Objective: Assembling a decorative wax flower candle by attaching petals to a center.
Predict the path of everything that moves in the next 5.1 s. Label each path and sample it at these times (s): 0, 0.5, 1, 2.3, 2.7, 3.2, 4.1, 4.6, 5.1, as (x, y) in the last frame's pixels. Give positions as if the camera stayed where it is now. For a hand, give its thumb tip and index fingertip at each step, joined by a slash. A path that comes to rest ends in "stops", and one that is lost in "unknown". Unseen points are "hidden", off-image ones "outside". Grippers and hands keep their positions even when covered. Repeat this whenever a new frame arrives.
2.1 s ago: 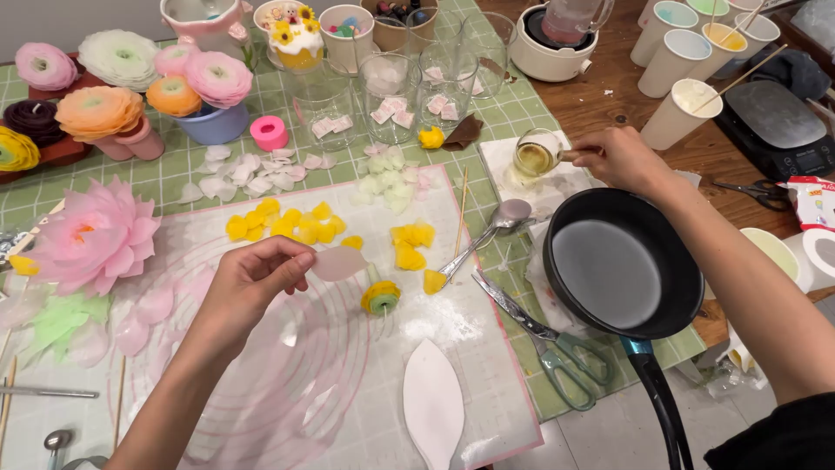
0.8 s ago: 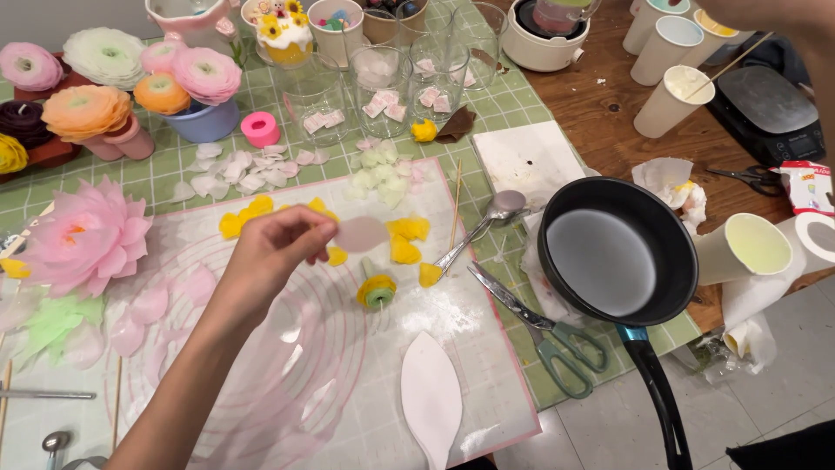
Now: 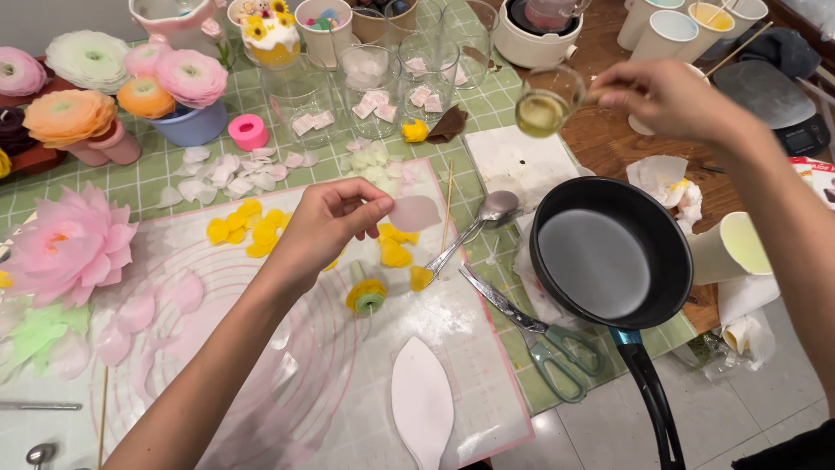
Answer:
small glass cup with wooden handle: (544, 108) (537, 151) (516, 152) (481, 188) stops
pink wax petal: (415, 213) (412, 229) (411, 237) (391, 400) (364, 437) (432, 429) hidden hidden hidden
white leaf-shaped mold, top half: (423, 399) (423, 399) (423, 399) (423, 399) (418, 417) (422, 384) (417, 416) (421, 416) (412, 427)
left hand: (389, 205)/(388, 215) (388, 222)/(389, 231) (388, 230)/(387, 241) (359, 406)/(364, 406) (353, 450)/(353, 446) (426, 462)/(425, 450) (399, 440)/(390, 413) (410, 441)/(403, 420) outside
right hand: (602, 100)/(594, 89) (581, 142)/(575, 129) (557, 143)/(552, 135) (469, 432)/(455, 396) (455, 442)/(444, 425) (470, 384)/(464, 387) (450, 449)/(447, 438) outside/(441, 457) outside/(436, 455)

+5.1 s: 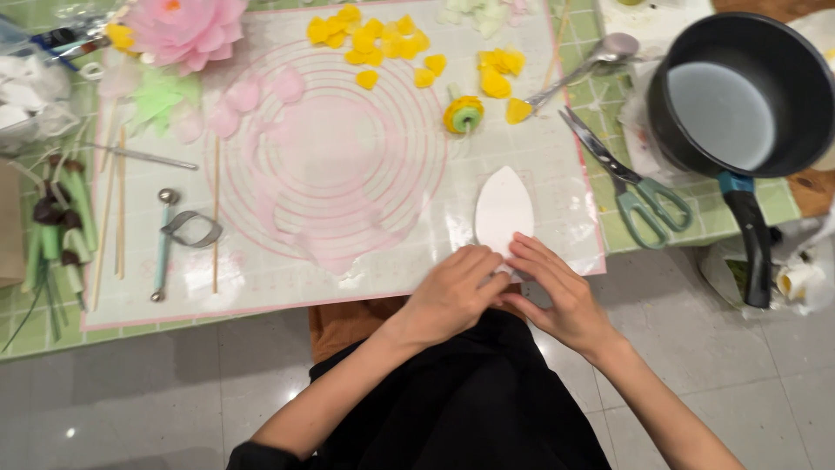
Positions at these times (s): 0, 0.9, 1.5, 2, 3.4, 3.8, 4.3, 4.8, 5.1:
white leaf-shaped mold, top half: (505, 215) (504, 207) (499, 211) (506, 206) (508, 204) (506, 200) (510, 201) (511, 198) (514, 196)
white leaf-shaped mold, bottom half: hidden hidden hidden (516, 242) (512, 234) (511, 235) (507, 238) (510, 230) (510, 223)
left hand: (502, 299)/(506, 280) (496, 267)/(504, 250) (491, 272)/(507, 255) (498, 268)/(506, 234) (486, 232)/(494, 224) (479, 232)/(497, 219) (485, 236)/(501, 221) (483, 233)/(501, 219) (490, 227)/(505, 212)
right hand: (507, 295)/(512, 258) (518, 263)/(515, 246) (513, 275)/(515, 243) (524, 250)/(519, 233) (537, 239)/(524, 224) (532, 240)/(522, 222) (536, 236)/(517, 217) (538, 231)/(518, 212) (540, 227)/(522, 211)

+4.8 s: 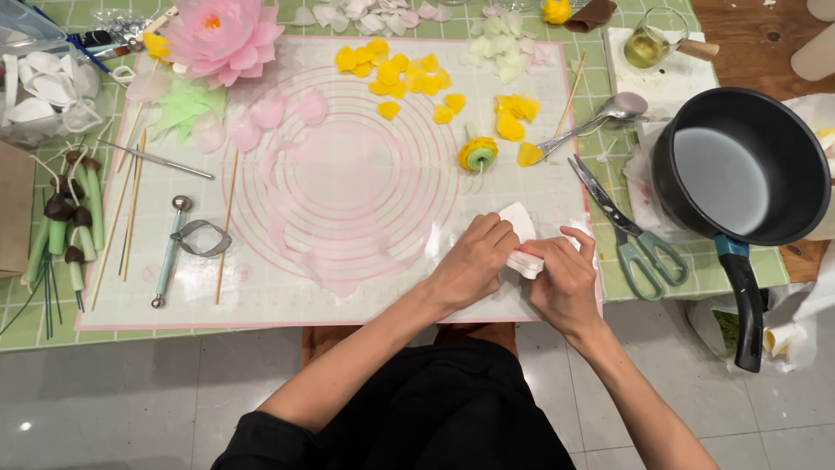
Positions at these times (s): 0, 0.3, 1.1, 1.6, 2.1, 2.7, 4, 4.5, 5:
pink wax petal: hidden hidden hidden hidden hidden (517, 271) (487, 253) (455, 252) (462, 255)
white leaf-shaped mold, top half: (519, 232) (523, 230) (528, 229) (530, 249) (530, 259) (521, 259) hidden (488, 251) (488, 251)
white leaf-shaped mold, bottom half: (524, 266) (525, 260) (530, 245) (526, 258) (523, 255) (520, 253) hidden hidden hidden
metal ball tool with teal handle: (170, 252) (170, 252) (170, 252) (170, 252) (170, 252) (170, 252) (170, 252) (175, 234) (367, 258)
left hand: (489, 264)/(508, 252) (497, 258)/(513, 245) (496, 252)/(512, 238) (527, 292)/(532, 249) (516, 296)/(509, 280) (487, 261)/(507, 257) (478, 287)/(471, 297) (177, 254)/(157, 252) (355, 266)/(340, 259)
right hand: (543, 266)/(525, 247) (545, 263)/(529, 246) (539, 251)/(532, 243) (548, 258)/(534, 245) (539, 301)/(520, 307) (520, 305)/(513, 306) (518, 211)/(474, 178) (494, 196)/(417, 188) (505, 198)/(425, 193)

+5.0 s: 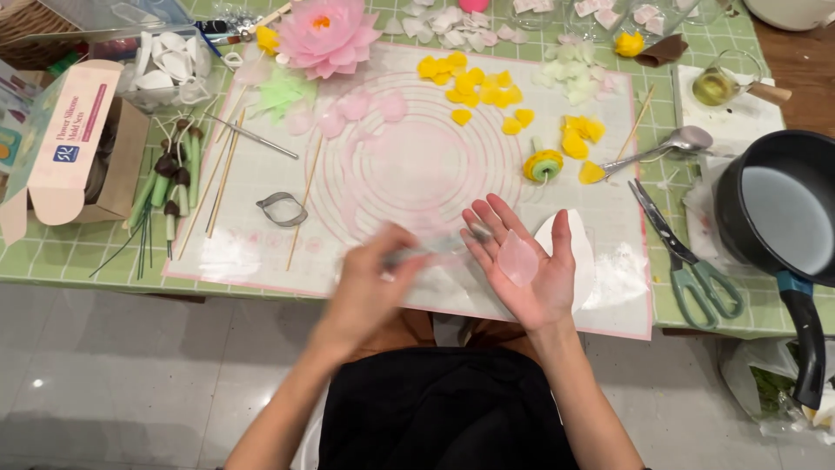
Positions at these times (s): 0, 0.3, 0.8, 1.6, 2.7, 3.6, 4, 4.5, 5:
pink wax petal: (518, 260) (528, 266) (533, 269) (540, 268) (555, 272) (535, 260) (504, 260) (489, 274) (492, 300)
metal ball tool with teal handle: (433, 248) (494, 268) (498, 268) (499, 272) (514, 292) (477, 263) (227, 207) (243, 214) (243, 214)
left hand: (421, 253)/(408, 246) (486, 276)/(467, 276) (485, 272)/(472, 268) (488, 280)/(474, 284) (484, 299)/(500, 277) (455, 277)/(457, 260) (234, 215)/(222, 202) (481, 262)/(471, 255) (483, 300)/(490, 280)
right hand: (567, 211)/(489, 199) (580, 218)/(505, 206) (590, 219)/(513, 215) (597, 221)/(529, 231) (604, 211)/(551, 217) (577, 210)/(519, 203) (547, 206)/(484, 193) (525, 217)/(466, 202) (500, 293)/(474, 299)

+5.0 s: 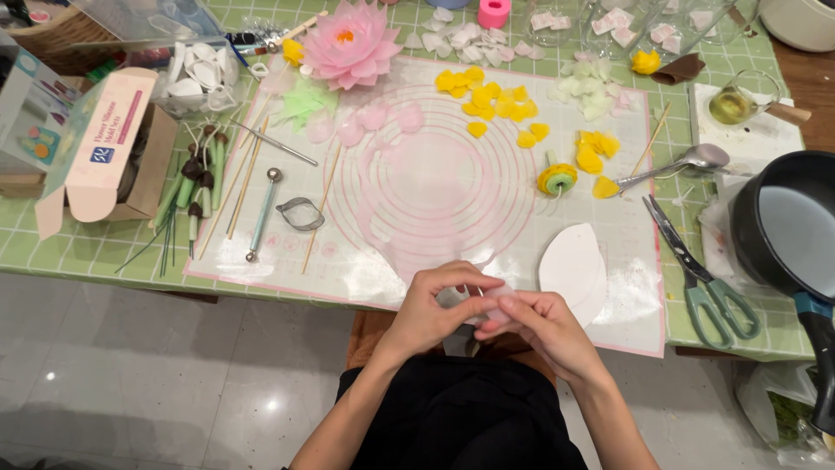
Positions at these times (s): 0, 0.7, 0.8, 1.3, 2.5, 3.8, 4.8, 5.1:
pink wax petal: (500, 304) (478, 319) (479, 318) (480, 307) hidden hidden hidden hidden
thin pink wax sheet with cutouts: (420, 215) (420, 215) (420, 215) (420, 215) (420, 215) (508, 173) (489, 190) (551, 226)
left hand: (491, 304)/(498, 285) (464, 315)/(464, 309) (466, 312)/(465, 307) (460, 297)/(464, 291) (363, 194)/(345, 190) (465, 190)/(452, 129) (486, 183)/(473, 125) (537, 222)/(542, 189)
right hand: (508, 299)/(482, 304) (488, 317)/(468, 326) (487, 315)/(466, 323) (491, 306)/(470, 314) (507, 282)/(493, 269) (522, 221)/(521, 173) (554, 256)/(575, 182) (535, 278)/(587, 179)

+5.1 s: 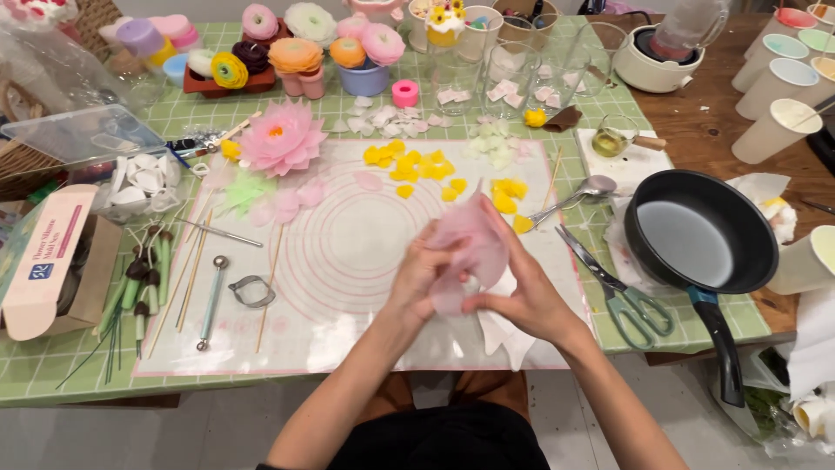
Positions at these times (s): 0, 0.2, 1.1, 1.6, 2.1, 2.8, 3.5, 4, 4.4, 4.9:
thin pink wax sheet with cutouts: (467, 251) (528, 247) (521, 219) (559, 177) outside hidden hidden hidden hidden hidden
left hand: (464, 251)/(464, 223) (504, 261)/(510, 235) (520, 204)/(526, 212) (554, 173)/(548, 193) (556, 161)/(538, 174) (539, 163)/(524, 174) (533, 181)/(526, 186) (504, 189)/(497, 191) (491, 197)/(481, 168) (491, 228)/(488, 184)
right hand: (465, 299)/(485, 207) (528, 234)/(526, 207) (519, 251)/(523, 188) (554, 176)/(538, 165) outside unknown

